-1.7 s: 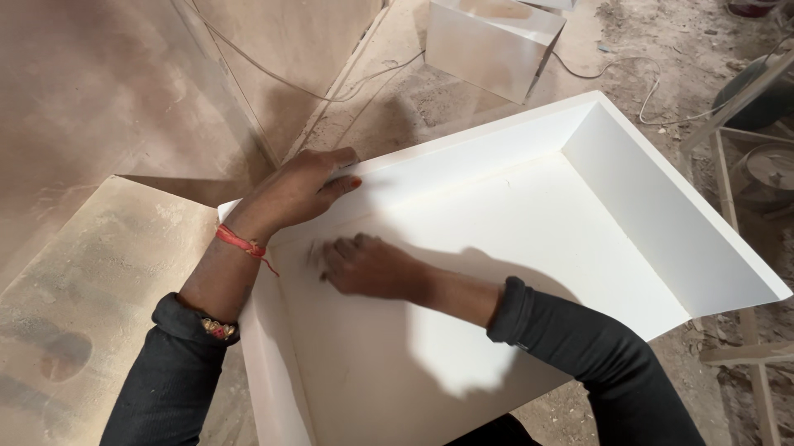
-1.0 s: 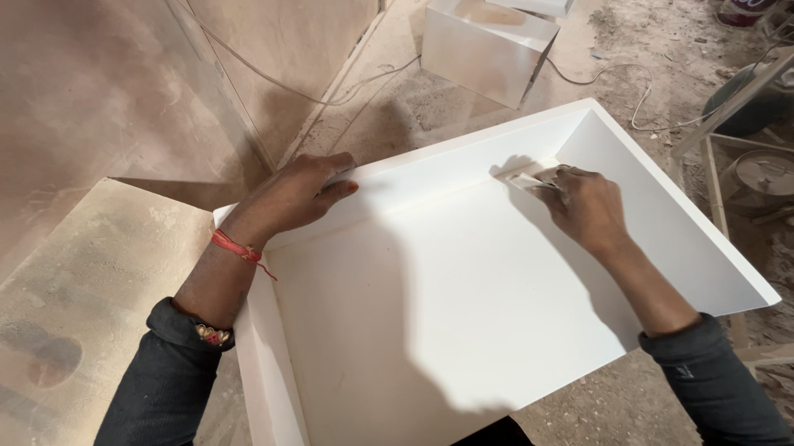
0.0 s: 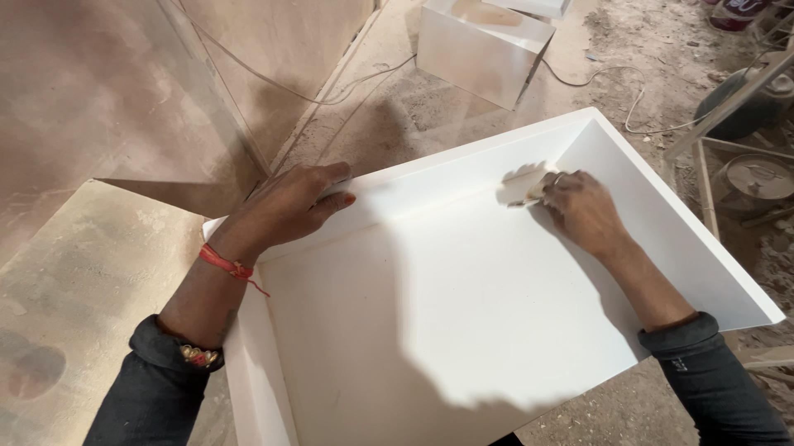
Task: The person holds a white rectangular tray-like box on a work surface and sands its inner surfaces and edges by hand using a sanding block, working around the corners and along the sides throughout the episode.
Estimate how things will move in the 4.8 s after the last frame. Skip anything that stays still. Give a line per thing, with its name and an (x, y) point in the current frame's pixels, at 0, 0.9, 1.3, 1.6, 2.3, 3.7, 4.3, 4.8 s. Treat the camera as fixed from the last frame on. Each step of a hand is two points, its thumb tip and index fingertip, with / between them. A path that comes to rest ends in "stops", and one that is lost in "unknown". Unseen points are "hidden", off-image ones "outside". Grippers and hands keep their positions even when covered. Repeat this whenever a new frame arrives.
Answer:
white rectangular tray-like box: (469, 292) (467, 291) (463, 291) (464, 293) (462, 293) (463, 294) (444, 297) (453, 297)
folded beige sandpaper: (526, 188) (544, 164) (505, 182) (527, 168) (526, 172) (556, 164) (485, 198) (562, 162)
right hand: (544, 201)/(542, 194) (566, 169)/(561, 166) (522, 187)/(515, 181) (546, 175)/(538, 169) (540, 181)/(533, 172) (564, 179)/(561, 165) (501, 223)/(484, 209) (571, 181)/(572, 173)

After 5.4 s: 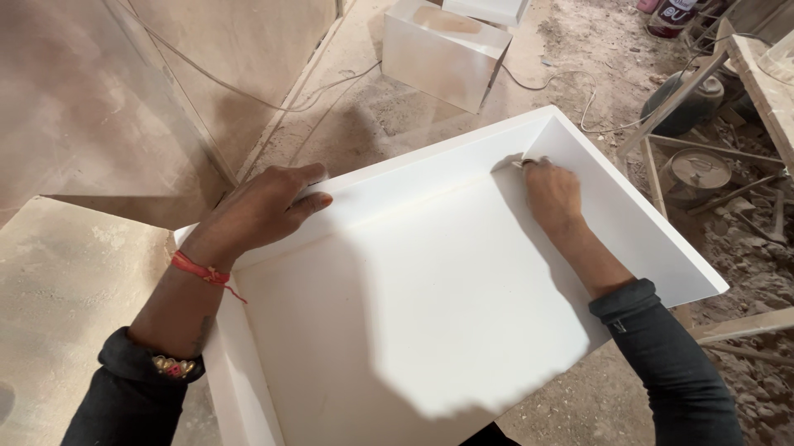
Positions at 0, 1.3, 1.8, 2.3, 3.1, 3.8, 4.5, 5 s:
folded beige sandpaper: (522, 165) (529, 152) (533, 154) (527, 156) (519, 152) (521, 149) (538, 150) (525, 150)
left hand: (330, 202)/(324, 188) (331, 206)/(311, 203) (327, 207)/(313, 200) (325, 206)/(315, 195) (318, 200)/(311, 185) (321, 201)/(313, 188) stops
right hand: (537, 177)/(535, 171) (524, 163)/(539, 141) (522, 173)/(534, 167) (519, 171)/(536, 148) (515, 165)/(524, 137) (516, 163)/(526, 136) (532, 161)/(552, 138) (529, 178)/(530, 134)

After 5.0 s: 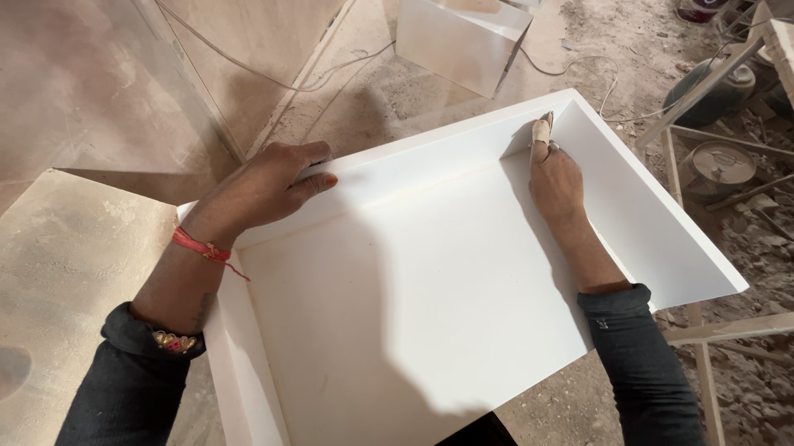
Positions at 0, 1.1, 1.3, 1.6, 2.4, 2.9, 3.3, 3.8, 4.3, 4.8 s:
folded beige sandpaper: (543, 136) (563, 133) (560, 135) (550, 135) (559, 139) stops
right hand: (546, 166)/(550, 119) (566, 156)/(575, 123) (560, 152)/(576, 122) (555, 162)/(556, 124) (558, 158)/(570, 140) (553, 154)/(576, 130) (558, 157)/(573, 127) (557, 154)/(570, 128) (552, 153)/(568, 132) (562, 160)/(574, 121)

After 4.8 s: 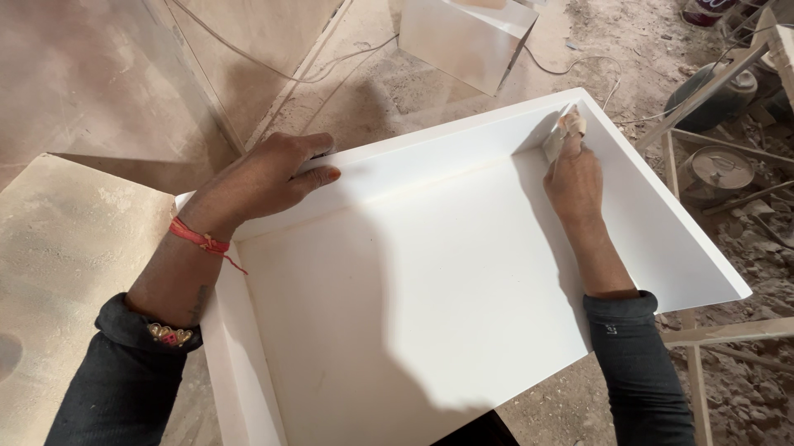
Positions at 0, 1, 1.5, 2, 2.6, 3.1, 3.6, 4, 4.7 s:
right hand: (563, 161)/(578, 122) (565, 155)/(579, 124) (568, 169)/(574, 139) (559, 156)/(572, 135) (558, 153)/(574, 133) (556, 156)/(575, 132) (564, 156)/(579, 139) (548, 157)/(566, 137) (544, 160)/(552, 141)

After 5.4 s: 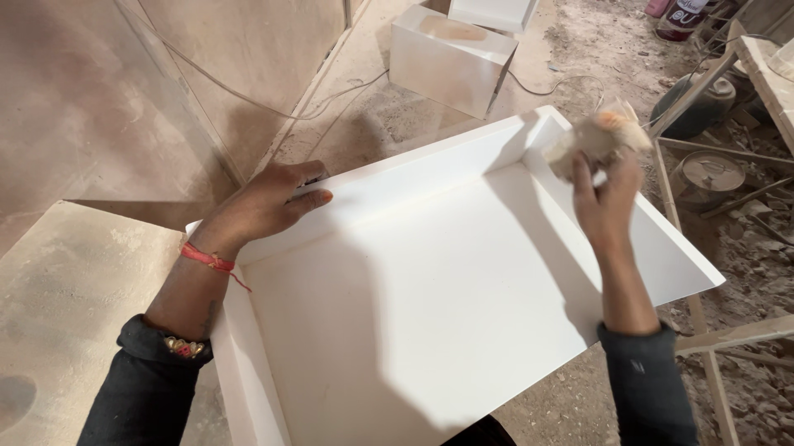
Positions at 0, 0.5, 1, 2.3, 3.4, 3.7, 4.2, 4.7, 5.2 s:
white rectangular tray-like box: (428, 287) (416, 292) (417, 294) (423, 284) (417, 284) stops
folded beige sandpaper: (593, 142) (633, 274) (592, 238) (685, 61) (670, 58) (665, 171) (644, 195) stops
left hand: (330, 198)/(321, 189) (328, 203)/(323, 188) (330, 199)/(325, 186) (331, 196)/(329, 180) (328, 196)/(325, 188) (327, 197)/(318, 196) (327, 197)/(314, 199) stops
right hand: (581, 158)/(580, 153) (631, 291)/(649, 285) (613, 256)/(604, 226) (664, 85)/(676, 70) (683, 55)/(675, 36) (675, 169)/(663, 139) (653, 206)/(648, 194) (648, 207)/(653, 202) (647, 208)/(653, 211)

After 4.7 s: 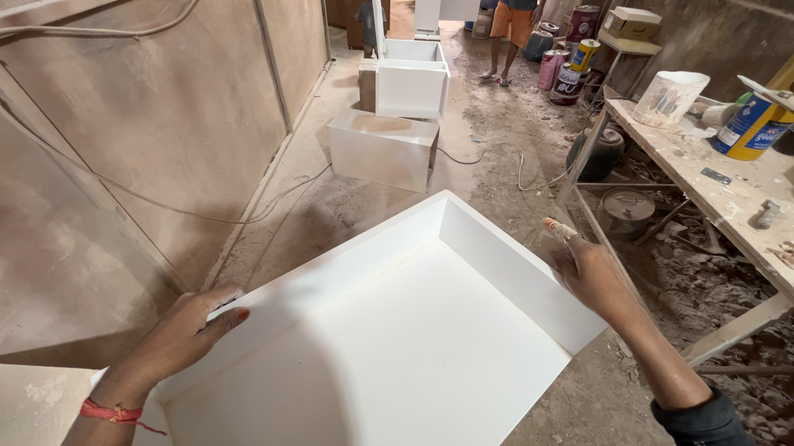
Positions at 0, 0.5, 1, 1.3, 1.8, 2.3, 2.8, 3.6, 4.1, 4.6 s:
right hand: (559, 257)/(563, 252) (559, 258)/(566, 259) (562, 260)/(568, 262) (565, 260)/(572, 264) (562, 259)/(565, 254) (562, 258)/(569, 264) (564, 259)/(573, 268) stops

